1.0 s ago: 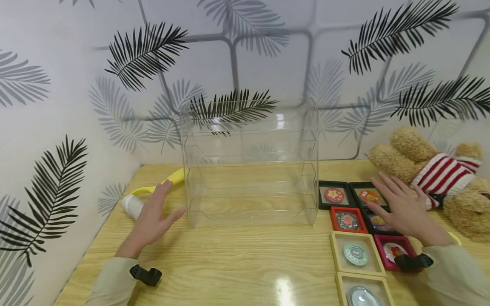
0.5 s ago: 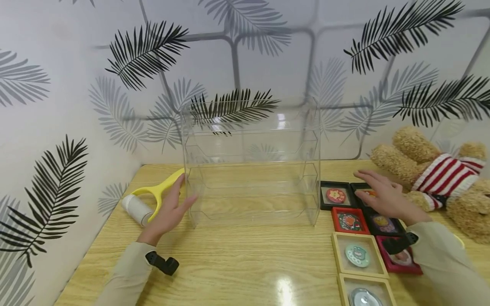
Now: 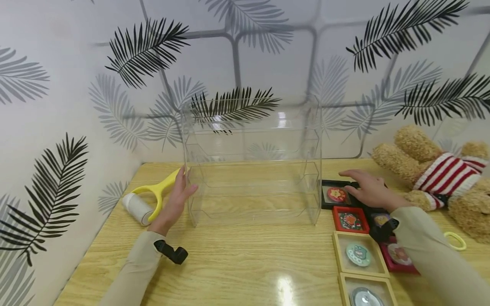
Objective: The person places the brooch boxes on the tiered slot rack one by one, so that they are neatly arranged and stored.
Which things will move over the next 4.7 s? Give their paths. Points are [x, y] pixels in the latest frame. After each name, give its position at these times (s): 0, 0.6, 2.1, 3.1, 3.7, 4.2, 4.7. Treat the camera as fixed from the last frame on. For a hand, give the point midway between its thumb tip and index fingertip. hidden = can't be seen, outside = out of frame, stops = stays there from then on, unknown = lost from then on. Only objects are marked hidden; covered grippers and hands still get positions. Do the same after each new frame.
black frame box with red flower brooch: [336, 195] [337, 195] [345, 159] [313, 97] [268, 93] [227, 97] [209, 102]
left hand: [196, 172] [202, 174] stops
right hand: [335, 179] [330, 180] [342, 143] [319, 83] [274, 82] [230, 87] [209, 94]

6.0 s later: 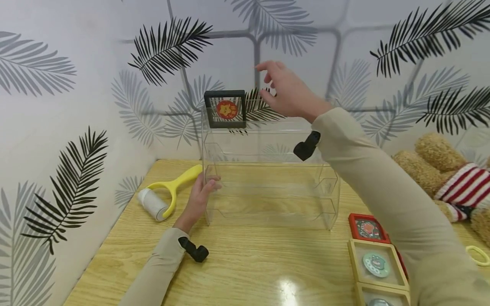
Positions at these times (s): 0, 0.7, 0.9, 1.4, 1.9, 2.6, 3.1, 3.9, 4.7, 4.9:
black frame box with orange thumbs-up brooch: [397, 205] [397, 205] [397, 205] [397, 205] [395, 205] [393, 203] [377, 192] [373, 127] [345, 69] [322, 74]
right hand: [259, 86] [346, 106] [362, 123] [368, 166] [374, 185] [375, 188] [369, 175] [375, 111] [354, 56] [328, 61]

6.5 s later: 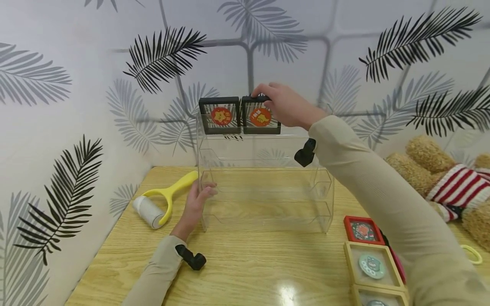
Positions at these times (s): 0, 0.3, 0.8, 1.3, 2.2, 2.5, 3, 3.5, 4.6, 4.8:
black frame box with orange thumbs-up brooch: [261, 116] [261, 116] [275, 116] [282, 115] stops
small red frame box with dark floral brooch: [363, 231] [363, 231] [363, 231] [363, 231] [363, 231] [365, 231] [364, 231] [364, 217] [306, 169] [289, 152]
right hand: [259, 104] [263, 105] [280, 103] [314, 95] [343, 190] [342, 212] [347, 213] [348, 200] [302, 158] [286, 143]

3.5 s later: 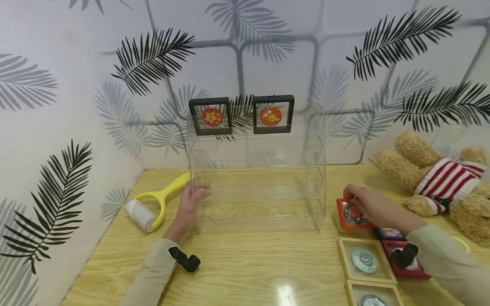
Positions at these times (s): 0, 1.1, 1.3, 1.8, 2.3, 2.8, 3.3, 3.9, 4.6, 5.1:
small red frame box with dark floral brooch: [355, 213] [297, 168] [280, 151] [243, 140] [226, 146] [222, 152] stops
right hand: [339, 197] [292, 156] [276, 142] [245, 135] [227, 140] [223, 146] [225, 146] [253, 150] [312, 189] [357, 196]

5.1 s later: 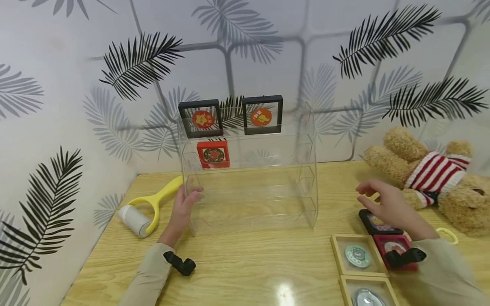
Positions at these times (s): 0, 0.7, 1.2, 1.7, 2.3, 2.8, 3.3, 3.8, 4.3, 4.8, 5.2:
small black frame box with purple brooch: [379, 222] [380, 222] [376, 216] [364, 201] [357, 159] [307, 140] [268, 142] [257, 146] [258, 144] [262, 150] [263, 151]
right hand: [349, 192] [366, 206] [365, 198] [362, 186] [362, 149] [315, 134] [273, 135] [261, 139] [260, 138] [263, 144] [267, 144]

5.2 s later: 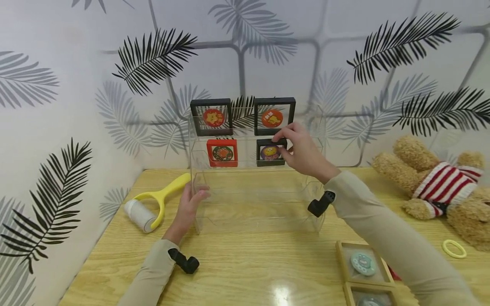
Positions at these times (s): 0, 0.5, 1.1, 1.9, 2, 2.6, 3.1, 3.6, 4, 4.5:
cream frame box with teal brooch: [363, 263] [363, 263] [363, 263] [363, 262] [363, 263] [361, 250] [350, 235] [331, 211] [295, 174] [271, 164]
right hand: [276, 146] [300, 159] [334, 202] [346, 238] [347, 239] [347, 223] [344, 211] [326, 194] [298, 165] [274, 158]

